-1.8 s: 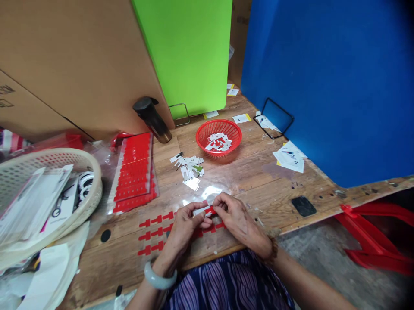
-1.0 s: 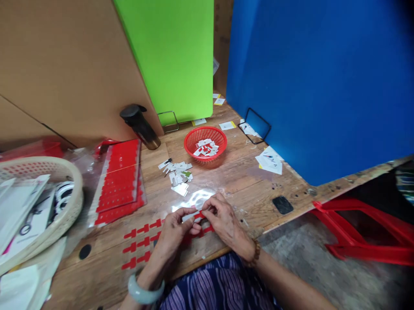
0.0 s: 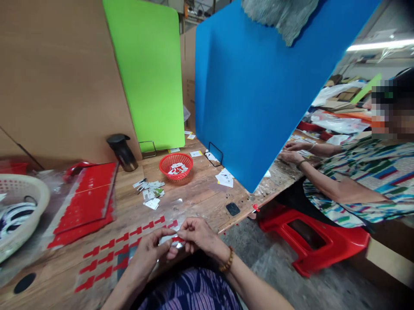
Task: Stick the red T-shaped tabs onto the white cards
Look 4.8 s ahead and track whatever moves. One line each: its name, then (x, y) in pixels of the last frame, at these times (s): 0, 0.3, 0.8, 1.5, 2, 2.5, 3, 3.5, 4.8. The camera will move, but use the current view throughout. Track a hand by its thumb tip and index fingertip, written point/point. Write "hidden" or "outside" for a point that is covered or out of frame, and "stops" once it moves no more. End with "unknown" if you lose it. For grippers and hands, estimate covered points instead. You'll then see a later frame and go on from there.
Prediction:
small white card: (169, 239) (165, 246) (169, 202) hidden hidden hidden hidden hidden hidden
small white card: hidden hidden hidden (139, 182) (142, 187) (142, 185) (157, 218) (165, 215) (156, 226)
red T-shaped tab: (177, 239) (175, 223) (174, 201) hidden hidden hidden hidden hidden hidden
red T-shaped tab: hidden hidden hidden (171, 222) (171, 222) (171, 222) (171, 222) (170, 223) (162, 221)
clear plastic sheet of red tabs: (129, 251) (129, 251) (136, 246) (142, 243) (142, 242) (141, 240) (141, 240) (140, 240) (141, 236)
left hand: (179, 240)/(176, 233) (176, 248)/(174, 240) (157, 225)/(156, 222) (137, 183)/(135, 181) (141, 190)/(139, 191) (137, 187)/(136, 188) (155, 216)/(152, 215) (166, 215)/(162, 214) (163, 226)/(162, 221)
right hand: (176, 233)/(181, 236) (170, 249)/(178, 242) (174, 198)/(180, 201) (174, 203)/(176, 205) (176, 206)/(177, 207) (181, 221)/(177, 224) (180, 221)/(176, 224) (180, 222)/(175, 225) (169, 219)/(170, 222)

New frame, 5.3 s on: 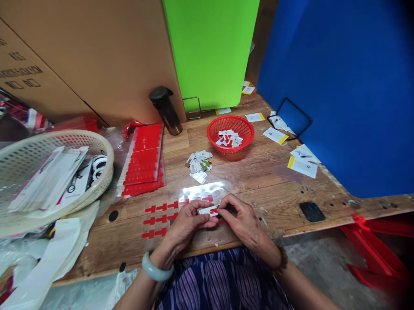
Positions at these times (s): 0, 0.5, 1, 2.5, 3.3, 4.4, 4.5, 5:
small white card: hidden hidden hidden hidden hidden hidden (183, 153) (207, 199)
right hand: (222, 209)/(222, 214) (221, 209)/(221, 213) (219, 211)/(219, 214) (223, 204)/(221, 198) (212, 204)/(212, 208) (233, 210)/(230, 213) (233, 216)/(229, 217) (233, 211)/(225, 210)

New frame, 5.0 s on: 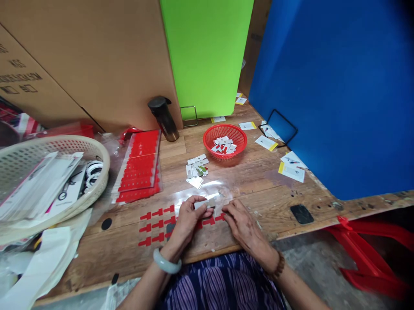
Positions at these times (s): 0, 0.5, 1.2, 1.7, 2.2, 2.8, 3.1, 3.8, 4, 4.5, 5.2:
small white card: (204, 204) (206, 205) (205, 205) (205, 212) (207, 214) (208, 215) (208, 215) (205, 213) stops
red T-shaped tab: (220, 218) (220, 218) (221, 220) (219, 210) (216, 212) stops
left hand: (210, 203)/(204, 199) (211, 204)/(207, 200) (211, 204)/(207, 199) (209, 212)/(209, 206) (210, 212)/(210, 207) (211, 212)/(211, 208) (210, 212)/(211, 208) (214, 213)/(209, 207) stops
right hand: (229, 215)/(221, 214) (228, 217)/(221, 214) (228, 222)/(229, 228) (225, 210)/(226, 213) (222, 212)/(222, 216) (221, 213)/(220, 216) (221, 212)/(221, 217) (219, 215)/(218, 218) (219, 215)/(219, 219) (220, 213)/(218, 215) (218, 212)/(216, 215)

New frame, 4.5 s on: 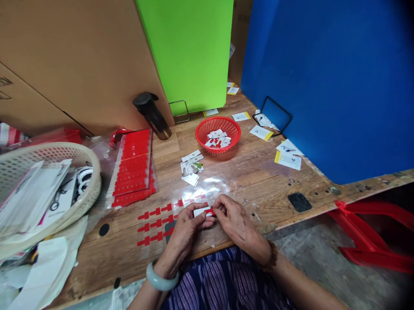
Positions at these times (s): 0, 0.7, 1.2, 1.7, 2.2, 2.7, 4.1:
red T-shaped tab: (210, 212) (209, 211) (208, 210) (209, 211) (208, 213) (208, 209) (206, 202)
right hand: (217, 209)/(215, 211) (215, 208)/(214, 211) (213, 208)/(212, 209) (218, 203)/(214, 201) (209, 209)/(211, 214) (213, 198)/(212, 212) (206, 205)/(207, 203)

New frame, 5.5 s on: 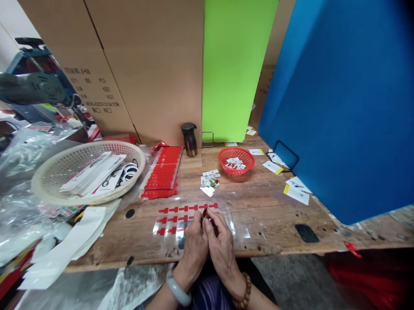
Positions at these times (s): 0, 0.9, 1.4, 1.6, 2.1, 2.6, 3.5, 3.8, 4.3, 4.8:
small white card: (204, 215) (202, 229) hidden hidden hidden (200, 228) (201, 222) (205, 220) (203, 217) (202, 222)
left hand: (206, 220)/(208, 222) (203, 238)/(208, 234) (202, 237)/(209, 234) (202, 237)/(207, 233) (199, 226)/(202, 231) (205, 218)/(202, 224) (203, 222)/(203, 230) (205, 221)/(206, 226) (203, 221)/(204, 224) (207, 221)/(206, 228)
right hand: (208, 221)/(205, 210) (202, 228)/(203, 230) (203, 230)/(204, 231) (203, 228)/(205, 228) (201, 228)/(200, 231) (209, 214)/(203, 219) (205, 219)/(205, 224) (212, 218)/(210, 214) (206, 214)/(204, 213) (205, 218)/(206, 222)

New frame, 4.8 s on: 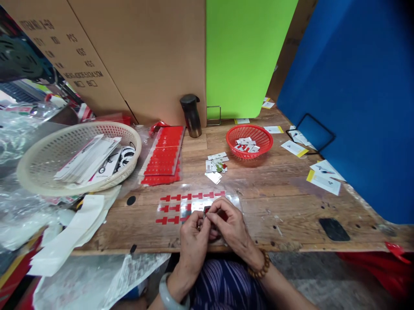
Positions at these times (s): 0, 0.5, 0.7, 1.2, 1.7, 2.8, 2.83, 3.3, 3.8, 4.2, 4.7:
small white card: (206, 216) (212, 225) (214, 227) (213, 231) (204, 220) (209, 224) stops
red T-shaped tab: (207, 210) (211, 210) (213, 212) (214, 228) (220, 232) (403, 253) (401, 251) (400, 248) stops
left hand: (213, 216)/(212, 222) (219, 220)/(215, 218) (218, 222)/(217, 217) (217, 214)/(212, 224) (207, 204)/(203, 212) (211, 216)/(210, 217) (210, 216)/(210, 216) (211, 216)/(210, 216) (210, 217)/(209, 216) (209, 215)/(209, 215) (212, 215)/(210, 215)
right hand: (210, 212)/(212, 217) (216, 220)/(214, 223) (218, 221)/(217, 224) (220, 232)/(217, 239) (224, 234)/(227, 235) (411, 259)/(408, 260) (407, 257)/(404, 257) (397, 249)/(402, 253) unknown

